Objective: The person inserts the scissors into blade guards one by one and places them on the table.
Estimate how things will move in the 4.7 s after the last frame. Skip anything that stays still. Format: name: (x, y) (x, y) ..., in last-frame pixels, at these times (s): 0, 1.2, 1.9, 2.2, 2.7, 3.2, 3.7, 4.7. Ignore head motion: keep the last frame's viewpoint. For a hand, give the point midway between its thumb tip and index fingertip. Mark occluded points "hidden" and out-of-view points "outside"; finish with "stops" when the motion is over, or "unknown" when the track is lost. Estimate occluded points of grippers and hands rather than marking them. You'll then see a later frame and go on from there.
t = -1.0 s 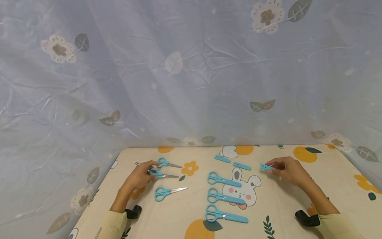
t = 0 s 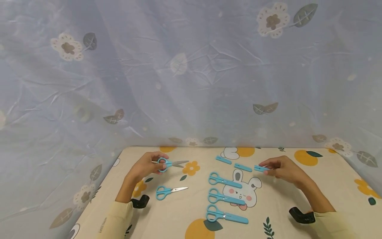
blue-handled scissors: (171, 164) (204, 163) (205, 164) (207, 165) (210, 166) (212, 166) (213, 166) (217, 165)
blue blade guard: (261, 169) (243, 167) (244, 170) (244, 170) (241, 170) (239, 171) stops
left hand: (167, 162) (199, 161) (199, 161) (201, 162) (204, 163) (206, 164) (207, 164) (212, 162)
right hand: (261, 168) (245, 167) (243, 169) (242, 170) (240, 170) (239, 170) stops

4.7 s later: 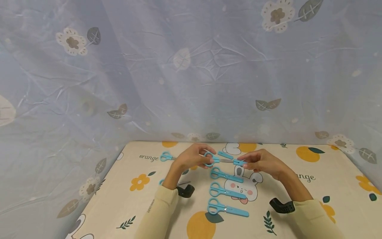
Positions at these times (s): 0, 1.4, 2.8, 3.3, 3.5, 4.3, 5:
blue-handled scissors: (219, 160) (222, 163) (223, 163) (224, 164) stops
left hand: (214, 157) (217, 161) (218, 161) (219, 162) (219, 162) (220, 163) (221, 164)

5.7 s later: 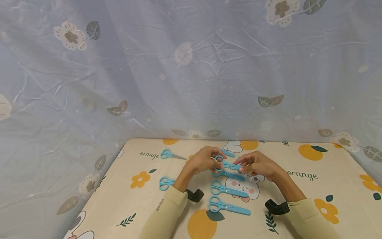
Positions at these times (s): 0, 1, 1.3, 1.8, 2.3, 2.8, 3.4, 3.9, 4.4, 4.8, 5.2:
left hand: (224, 163) (226, 165) (226, 163) (220, 155) (218, 155) (217, 154) (216, 153) (216, 155) (217, 156) (215, 155) (213, 153)
right hand: (236, 167) (236, 168) (236, 165) (236, 163) (237, 162) (236, 163) (237, 161) (237, 161) (239, 159) (243, 156) (246, 156)

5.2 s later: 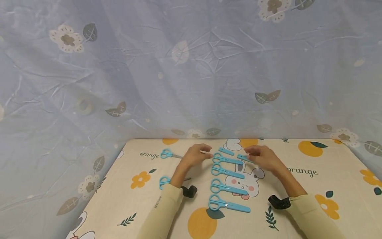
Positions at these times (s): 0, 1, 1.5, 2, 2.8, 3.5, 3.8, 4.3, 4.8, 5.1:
left hand: (211, 152) (201, 151) (191, 151) (180, 153) (167, 162) (168, 172) (169, 177) (169, 183) (171, 184) (173, 184)
right hand: (245, 154) (249, 156) (252, 158) (252, 158) (248, 157) (245, 158) (245, 159) (246, 160) stops

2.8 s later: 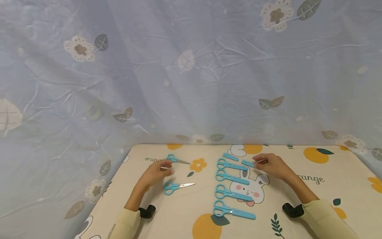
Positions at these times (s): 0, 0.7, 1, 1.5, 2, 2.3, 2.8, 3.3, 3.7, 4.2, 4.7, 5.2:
blue-handled scissors: (178, 187) (178, 187) (178, 186) (178, 185) (179, 186) (181, 186) (182, 185) (182, 183) (187, 177) (199, 168) (207, 162) (208, 161)
blue blade guard: (249, 164) (249, 164) (248, 163) (249, 163) (249, 165) (250, 166) (250, 166) (250, 164) (251, 166) (255, 169) stops
left hand: (172, 166) (173, 176) (174, 181) (174, 188) (176, 189) (177, 188) (178, 186) (178, 178) (182, 171) (192, 164) (201, 158) (202, 157)
right hand: (252, 162) (250, 163) (249, 164) (250, 165) (251, 167) (252, 168) (252, 167) (252, 165) (252, 167) (255, 168) stops

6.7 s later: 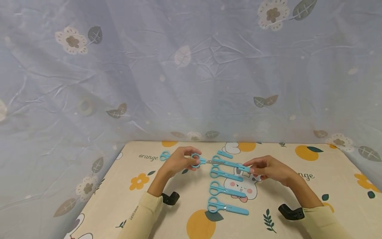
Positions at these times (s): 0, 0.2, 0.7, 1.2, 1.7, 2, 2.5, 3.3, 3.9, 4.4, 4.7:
blue-handled scissors: (206, 161) (206, 160) (208, 159) (212, 160) (213, 160) (214, 160) (215, 162) (216, 162) (217, 158) stops
blue blade guard: (245, 169) (244, 169) (240, 165) (239, 164) (238, 165) (238, 165) (237, 166) (235, 166) (234, 162) stops
left hand: (200, 157) (200, 157) (202, 155) (206, 156) (208, 156) (209, 156) (210, 158) (211, 157) (211, 154) stops
right hand: (245, 168) (245, 168) (241, 165) (240, 164) (239, 164) (238, 165) (238, 165) (236, 165) (234, 162) stops

